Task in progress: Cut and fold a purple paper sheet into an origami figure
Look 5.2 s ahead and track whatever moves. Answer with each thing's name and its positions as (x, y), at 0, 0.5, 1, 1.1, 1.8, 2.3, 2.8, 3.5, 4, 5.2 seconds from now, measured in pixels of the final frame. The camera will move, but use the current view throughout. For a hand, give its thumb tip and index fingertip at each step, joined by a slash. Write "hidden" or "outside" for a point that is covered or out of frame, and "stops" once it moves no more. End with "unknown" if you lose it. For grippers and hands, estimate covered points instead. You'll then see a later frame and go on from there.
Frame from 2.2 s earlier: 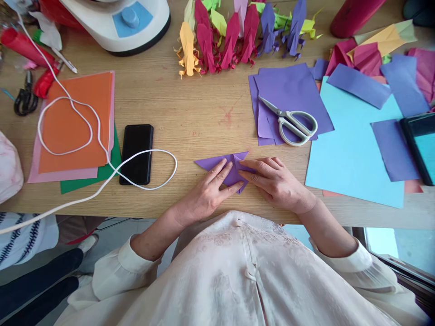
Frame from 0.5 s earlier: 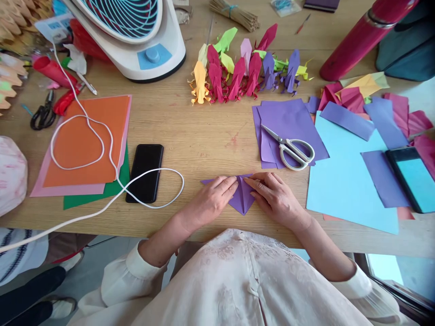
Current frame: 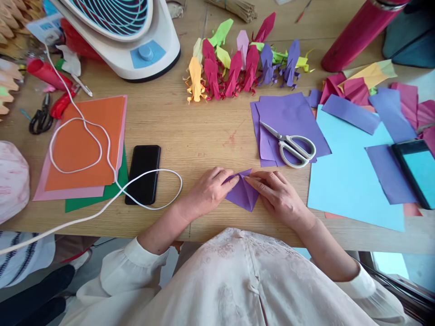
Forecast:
folded purple origami paper: (241, 189) (249, 195) (250, 193) (251, 194) (248, 196) stops
left hand: (230, 186)/(240, 178) (242, 189)/(252, 187) (244, 188)/(248, 181) (244, 188)/(246, 180) (235, 188)/(244, 183) (239, 191)/(246, 184) (238, 193)/(247, 184) stops
right hand: (261, 189)/(244, 178) (268, 205)/(251, 191) (270, 202)/(257, 184) (270, 201)/(258, 183) (270, 201)/(253, 184) (267, 202)/(250, 190) (259, 200)/(249, 189) (260, 201)/(248, 188) (260, 202)/(249, 190) (257, 205)/(249, 190)

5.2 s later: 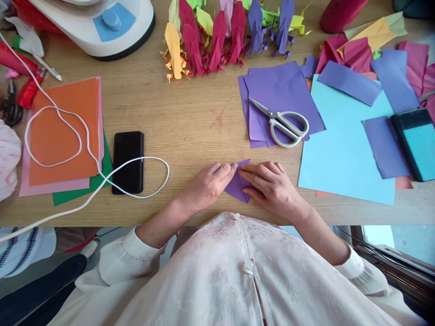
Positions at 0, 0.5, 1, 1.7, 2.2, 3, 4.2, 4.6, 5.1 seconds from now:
folded purple origami paper: (237, 181) (237, 182) (236, 182) (237, 181) (239, 180) (240, 180) (239, 179) (241, 178) (241, 169)
left hand: (227, 179)/(239, 166) (226, 179)/(237, 166) (226, 179)/(237, 166) (236, 186)/(239, 169) (237, 185)/(245, 170) (240, 188)/(247, 170) (247, 193)/(239, 166) (250, 193)/(239, 165) (236, 184)/(246, 169)
right hand: (246, 188)/(237, 174) (245, 188)/(238, 174) (245, 188)/(238, 173) (254, 190)/(245, 183) (255, 192)/(244, 182) (258, 192)/(248, 182) (260, 190)/(250, 181) (262, 191)/(253, 180) (274, 196)/(264, 186)

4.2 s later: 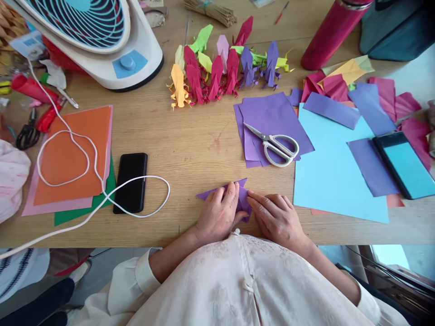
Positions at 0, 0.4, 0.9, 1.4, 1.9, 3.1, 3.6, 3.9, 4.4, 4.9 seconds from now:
folded purple origami paper: (237, 197) (239, 197) (238, 188) (233, 188) (232, 187) (232, 197) (232, 197) (233, 199) (233, 200) (235, 202)
left hand: (245, 211)/(237, 185) (248, 211)/(236, 183) (234, 203)/(243, 188) (233, 216)/(240, 203) (234, 235)/(239, 207) (237, 183)/(231, 180) (237, 185)/(232, 180) (240, 184)/(233, 178) (240, 180)/(237, 179) (235, 180)/(235, 184)
right hand: (257, 209)/(247, 200) (260, 209)/(250, 199) (271, 215)/(260, 205) (254, 208)/(240, 196) (252, 207)/(241, 193) (252, 208)/(239, 196) (257, 206)/(241, 196) stops

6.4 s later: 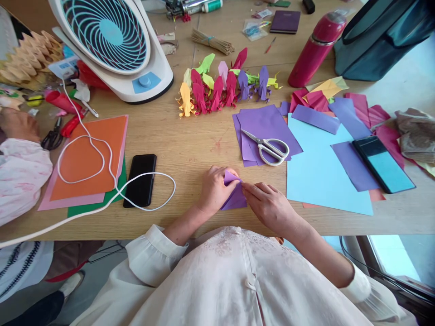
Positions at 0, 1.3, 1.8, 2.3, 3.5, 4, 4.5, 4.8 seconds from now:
left hand: (237, 179)/(236, 179) (228, 184)/(235, 180) (229, 185)/(236, 181) (227, 185)/(235, 182) (227, 194)/(234, 187) (227, 200)/(235, 191) (225, 202)/(237, 194) (225, 204)/(237, 196)
right hand: (253, 199)/(243, 193) (251, 195)/(237, 188) (251, 194)/(240, 191) (250, 194)/(238, 188) (244, 200)/(233, 195) (247, 197)/(235, 188) stops

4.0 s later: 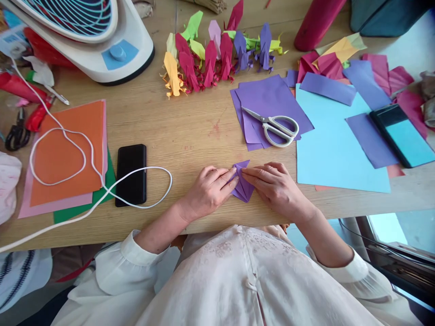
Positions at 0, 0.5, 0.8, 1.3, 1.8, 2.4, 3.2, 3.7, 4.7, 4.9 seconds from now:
left hand: (232, 189)/(239, 179) (229, 192)/(242, 182) (229, 194)/(242, 184) (228, 195)/(243, 187) (233, 199)/(244, 186) (231, 205)/(249, 199) (232, 210)/(250, 196) (237, 215)/(249, 197) stops
right hand: (254, 184)/(240, 176) (255, 185)/(239, 176) (255, 185)/(238, 178) (254, 184)/(238, 177) (256, 185)/(238, 177) (254, 185)/(241, 178) (254, 186)/(240, 178) (262, 196)/(246, 188) (266, 214)/(248, 202) (264, 214)/(246, 202)

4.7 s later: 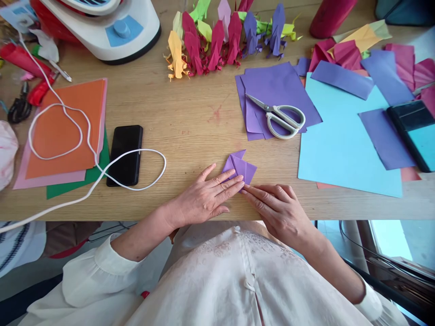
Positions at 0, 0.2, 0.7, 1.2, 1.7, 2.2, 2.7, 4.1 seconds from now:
left hand: (230, 209)/(246, 185) (230, 209)/(245, 185) (230, 209)/(243, 185) (230, 208)/(242, 188) (229, 208)/(239, 190) (225, 194)/(234, 170) (215, 183)/(228, 168) (224, 177)/(233, 168)
right hand: (261, 208)/(242, 193) (258, 208)/(240, 193) (257, 207)/(240, 192) (263, 206)/(252, 205) (257, 206)/(241, 192) (257, 207)/(241, 195) stops

